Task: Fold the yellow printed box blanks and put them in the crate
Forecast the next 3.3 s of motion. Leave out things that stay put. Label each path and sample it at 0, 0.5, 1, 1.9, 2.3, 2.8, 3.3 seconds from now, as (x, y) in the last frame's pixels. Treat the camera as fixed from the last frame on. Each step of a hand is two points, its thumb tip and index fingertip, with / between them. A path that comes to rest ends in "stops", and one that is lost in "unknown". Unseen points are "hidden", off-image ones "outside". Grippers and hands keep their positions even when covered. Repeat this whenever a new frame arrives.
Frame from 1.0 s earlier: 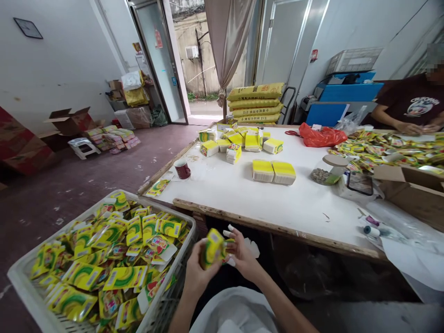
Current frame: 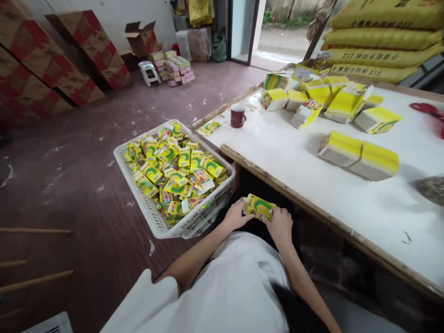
yellow printed box blank: hidden (269, 197) (249, 203) (265, 203) (267, 211) (255, 206) (254, 210)
small stack of flat yellow box blanks: (257, 211) (255, 208) (279, 208) stops
left hand: (253, 217)/(250, 203) (255, 207)/(241, 188) unknown
right hand: (266, 218)/(271, 213) (267, 211)/(278, 207) (250, 216)/(259, 208) (269, 206)/(278, 190) (261, 208)/(261, 190) (262, 212)/(252, 206) (260, 218)/(255, 211)

